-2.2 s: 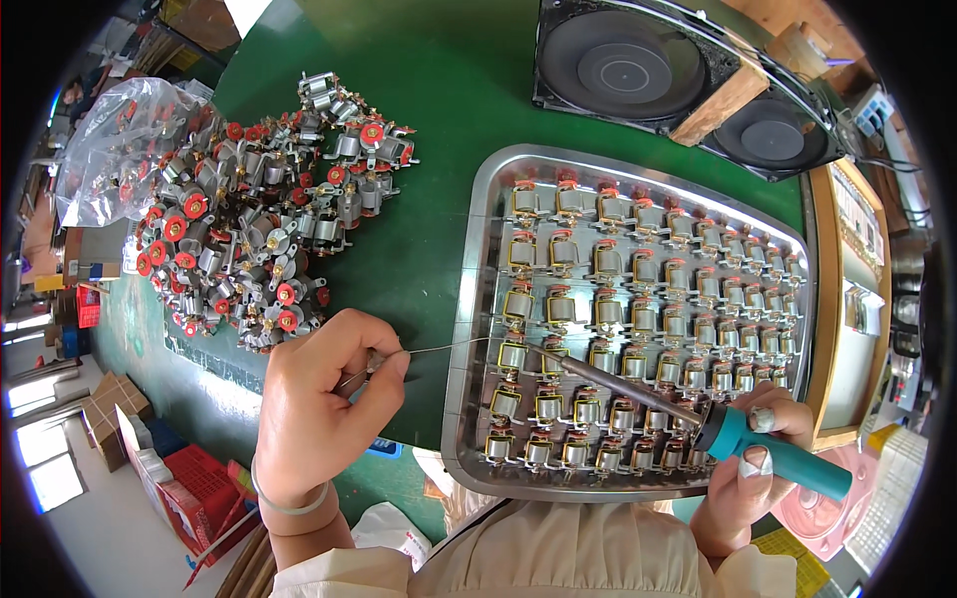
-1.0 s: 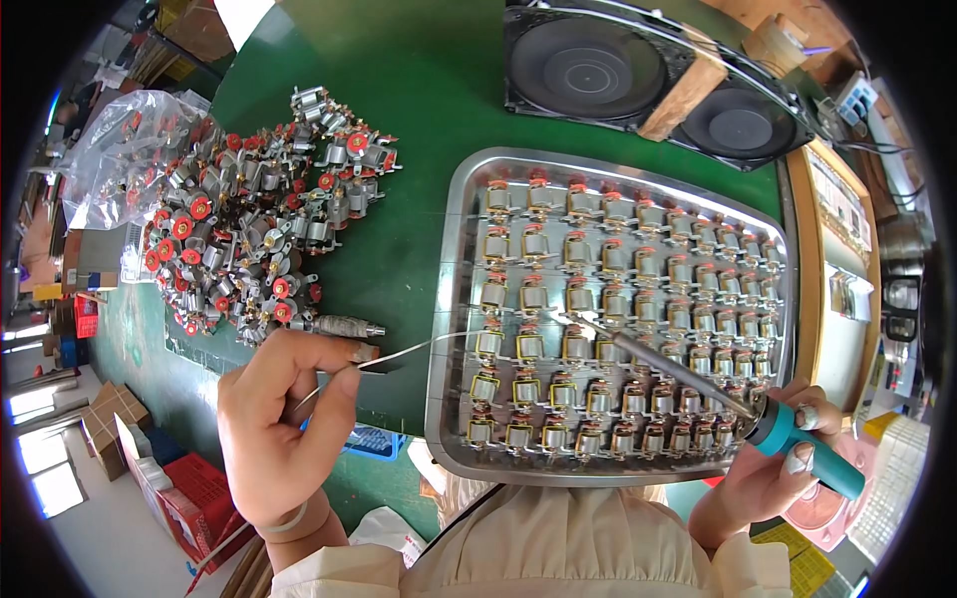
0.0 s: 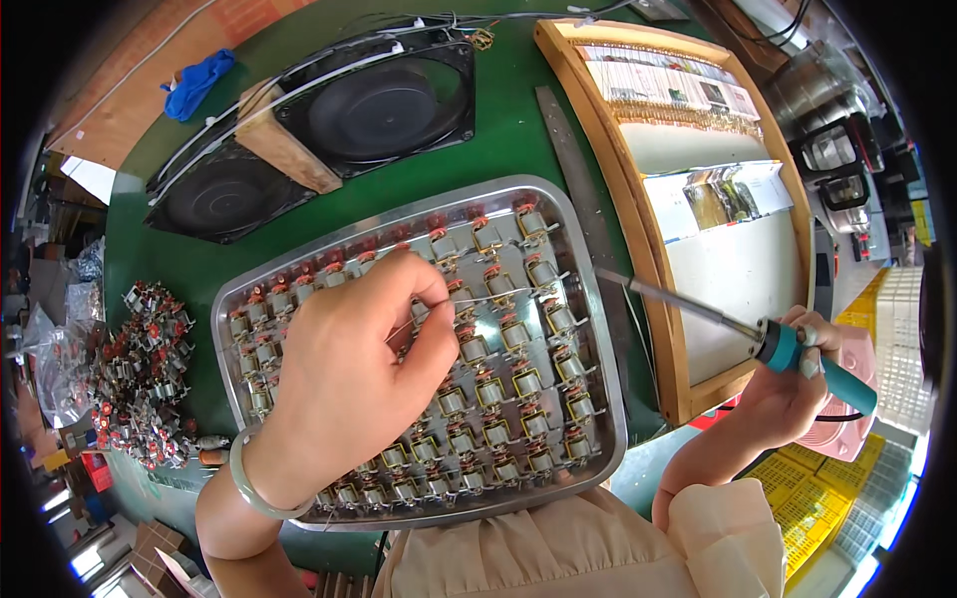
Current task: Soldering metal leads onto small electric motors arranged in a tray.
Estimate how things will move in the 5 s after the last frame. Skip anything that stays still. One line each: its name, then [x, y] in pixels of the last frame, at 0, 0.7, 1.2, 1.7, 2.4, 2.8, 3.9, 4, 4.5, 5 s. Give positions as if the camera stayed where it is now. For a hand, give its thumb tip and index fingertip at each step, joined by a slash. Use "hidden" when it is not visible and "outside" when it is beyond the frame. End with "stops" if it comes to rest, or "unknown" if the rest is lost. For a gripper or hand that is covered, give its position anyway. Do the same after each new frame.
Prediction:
teal-handled soldering iron: [767, 341] [741, 345] [735, 343] [730, 348] [721, 355] [706, 354] [706, 354] [709, 356] [715, 364] [711, 386]
thin silver solder wire: [464, 300] [479, 306] [482, 306] [480, 304] [432, 330] [429, 331] [410, 346] [406, 347] [412, 341] [389, 348]
left hand: [440, 320]/[430, 314] [453, 325]/[445, 315] [456, 328]/[451, 318] [457, 325]/[449, 315] [405, 343]/[398, 341] [407, 349]/[396, 343] [387, 366]/[379, 358] [381, 366]/[376, 358] [393, 360]/[381, 351] [367, 370]/[358, 362]
right hand: [810, 356]/[806, 328] [785, 354]/[783, 330] [785, 350]/[776, 330] unknown

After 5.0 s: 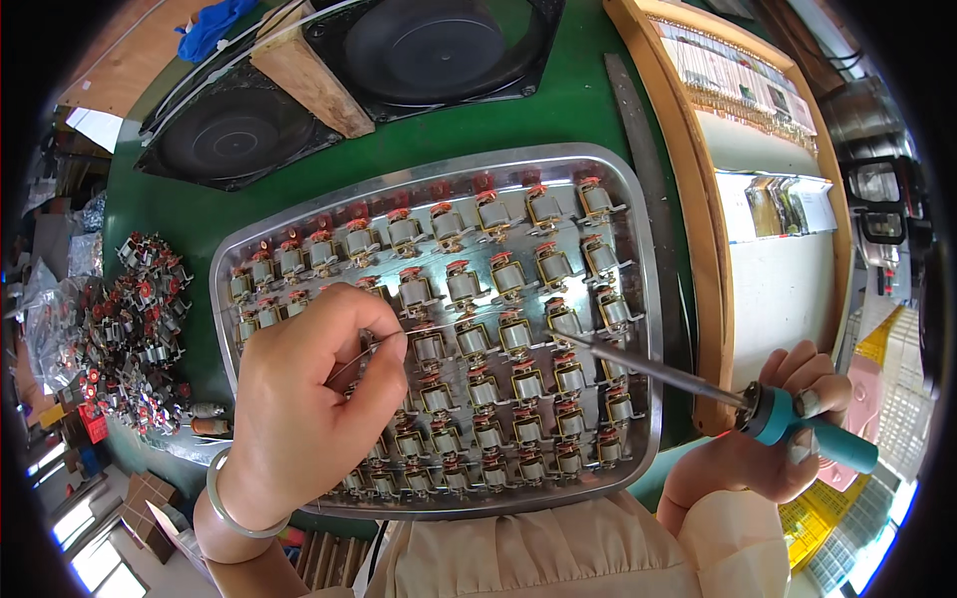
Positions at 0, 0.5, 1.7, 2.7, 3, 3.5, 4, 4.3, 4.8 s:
teal-handled soldering iron: [755, 408] [726, 395] [698, 404] [660, 411] [653, 405] [674, 411] [598, 412] [597, 409] [609, 430]
thin silver solder wire: [417, 330] [418, 330] [377, 341] [339, 350] [345, 350] [322, 352] [307, 352] [313, 351] [285, 360]
left hand: [388, 355]/[379, 346] [389, 350]/[385, 345] [353, 358]/[343, 355] [315, 371]/[306, 363] [323, 372]/[313, 365] [301, 374]/[291, 367] [289, 372]/[280, 365] [299, 371]/[287, 370] [267, 378]/[260, 373]
right hand: [799, 442]/[805, 406] [779, 441]/[778, 391] [744, 441]/[755, 400] [714, 449]/[727, 408] [708, 440]/[720, 396] [733, 450]/[734, 404] [631, 463]/[679, 404] [631, 456]/[674, 397] [654, 489]/[683, 423]

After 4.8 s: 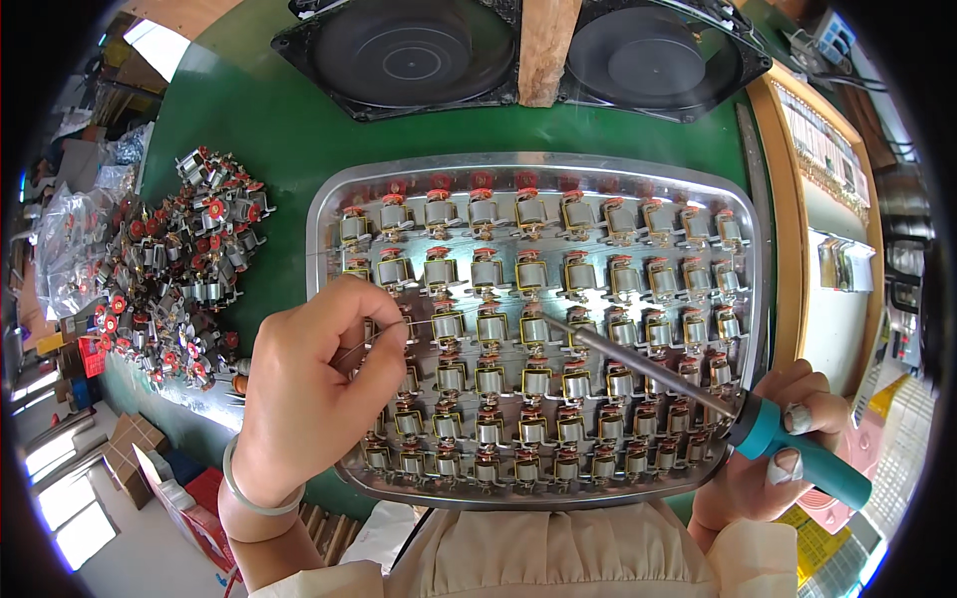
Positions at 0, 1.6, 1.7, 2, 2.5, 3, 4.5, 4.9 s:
teal-handled soldering iron: [745, 420] [655, 422] [655, 422] [652, 421] [620, 438] [596, 428] [542, 430] [547, 428]
thin silver solder wire: [419, 321] [383, 318] [382, 318] [378, 322] [330, 326] [340, 322] [314, 329] [309, 327]
left hand: [387, 340]/[385, 332] [354, 338]/[347, 332] [355, 338]/[348, 333] [352, 339]/[345, 334] [308, 343]/[306, 335] [318, 341]/[311, 335] [296, 347]/[286, 341] [292, 343]/[282, 339]
right hand: [784, 461]/[792, 417] [656, 490]/[721, 425] [657, 490]/[720, 425] [673, 492]/[719, 426] [639, 524]/[693, 448] [609, 515]/[667, 437] [540, 508]/[611, 442] [553, 519]/[619, 439]

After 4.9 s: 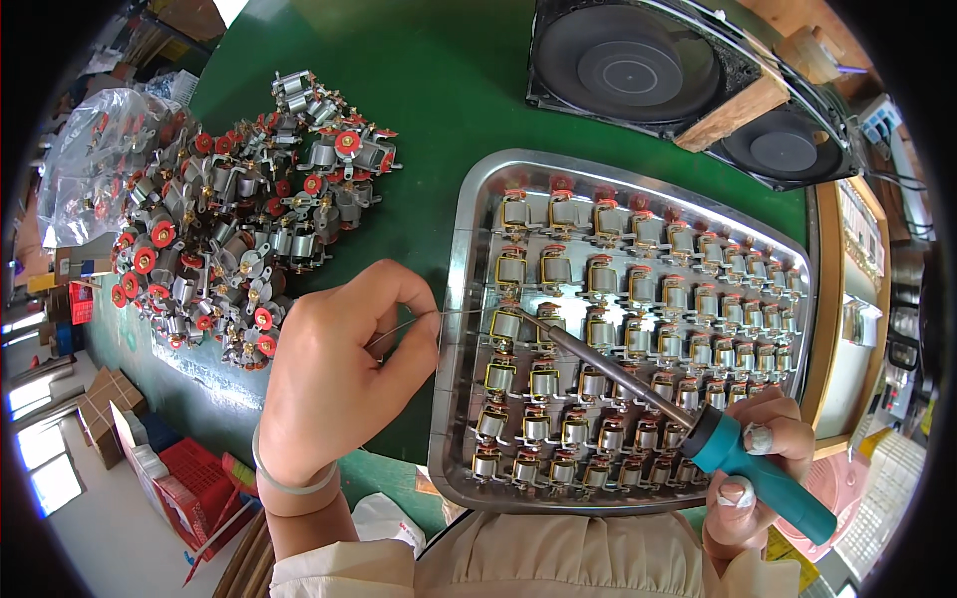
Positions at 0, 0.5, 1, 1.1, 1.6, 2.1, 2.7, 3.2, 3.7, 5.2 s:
teal-handled soldering iron: [701, 432] [765, 457] [831, 457] [838, 450] [869, 416] [858, 407] [848, 406] [846, 402] [851, 410] [844, 407]
thin silver solder wire: [450, 312] [289, 364] outside [703, 585] [833, 310] [804, 291] [804, 286] [802, 290] [790, 285] [771, 279]
left hand: [419, 329]/[410, 322] [258, 412]/[259, 400] outside outside [819, 315]/[821, 316] [792, 289]/[795, 293] [792, 285]/[798, 287] [790, 290]/[797, 292] [780, 286]/[785, 288] [755, 284]/[762, 283]
right hand: [713, 506]/[753, 439] [781, 520]/[801, 460] [841, 501]/[850, 460] [850, 493]/[857, 459] [877, 451]/[881, 427] [873, 432]/[874, 414] [869, 431]/[866, 413] [869, 431]/[865, 412] [871, 433]/[869, 417] [864, 427]/[861, 410]

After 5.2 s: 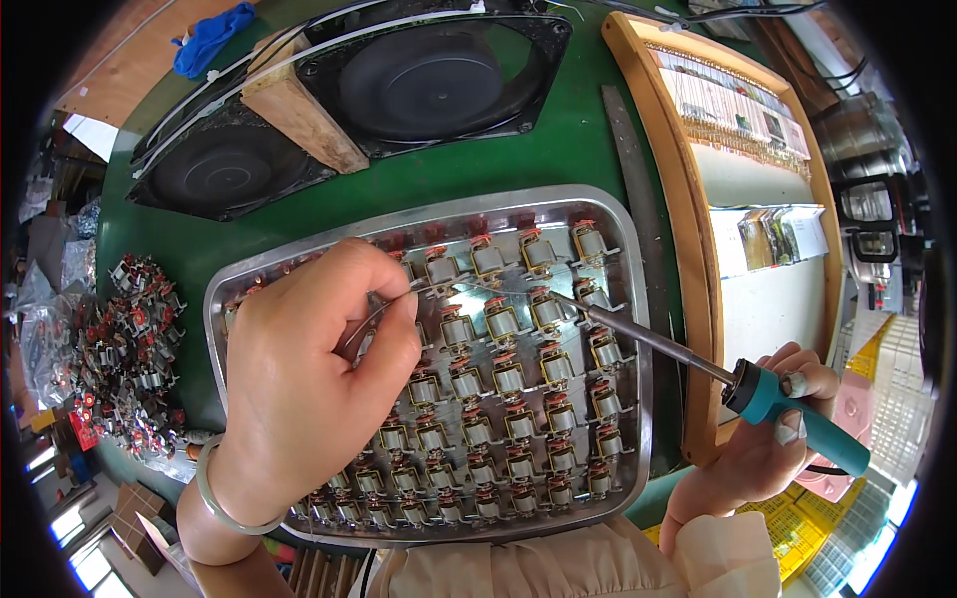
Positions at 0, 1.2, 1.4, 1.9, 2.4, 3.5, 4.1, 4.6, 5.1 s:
teal-handled soldering iron: [743, 387] [750, 393] [754, 381] [745, 375] [758, 380] [715, 383] [677, 392] [673, 389] [657, 409]
thin silver solder wire: [428, 289] [418, 294] [427, 292] [418, 290] [410, 288] [403, 299] [357, 312] [362, 314] [313, 326]
right hand: [786, 416]/[786, 380] [799, 420]/[798, 385] [802, 403]/[797, 373] [797, 392]/[788, 368] [806, 398]/[799, 372] [766, 404]/[767, 369] [734, 428]/[738, 382] [730, 421]/[736, 374] [708, 447]/[720, 392]

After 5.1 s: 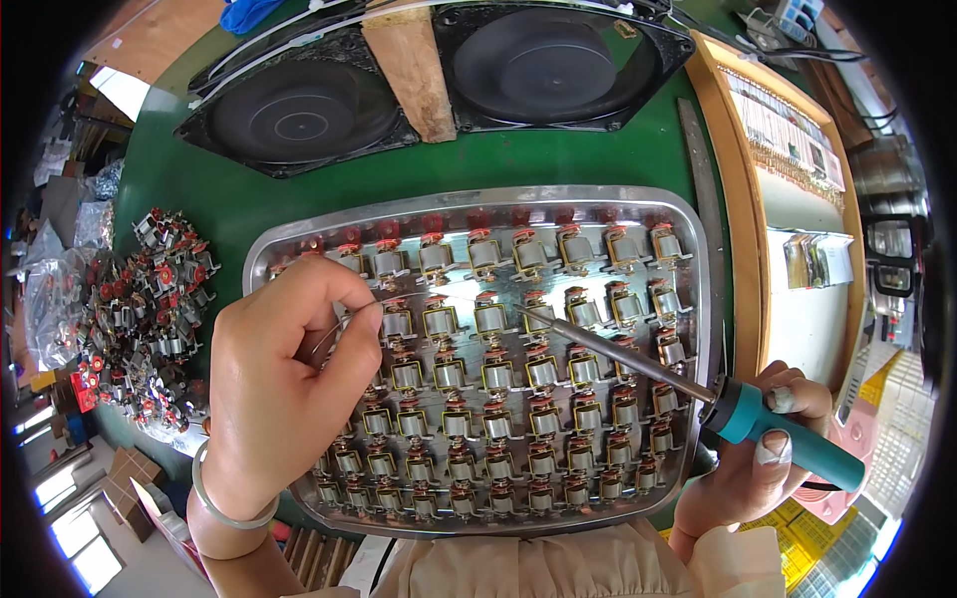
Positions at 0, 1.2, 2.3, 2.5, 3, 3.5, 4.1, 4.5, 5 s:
teal-handled soldering iron: [722, 405] [679, 409] [647, 417] [626, 413] [611, 408] [605, 424] [620, 404] [630, 393] [607, 417]
thin silver solder wire: [393, 298] [356, 302] [310, 308] [317, 306] [325, 306] [284, 311] [247, 328] [187, 348] [181, 358]
left hand: [364, 318]/[352, 318] [327, 322]/[313, 322] [288, 326]/[280, 326] [293, 327]/[282, 327] [303, 329]/[289, 326] [268, 329]/[259, 328] [234, 326]/[223, 321] [187, 360]/[179, 356] [186, 382]/[192, 382]
right hand: [770, 439]/[773, 394] [721, 459]/[748, 398] [684, 480]/[731, 403] [663, 498]/[704, 406] [647, 490]/[689, 399] [634, 517]/[701, 419] [669, 470]/[702, 388] [690, 429]/[710, 394] [672, 463]/[695, 421]

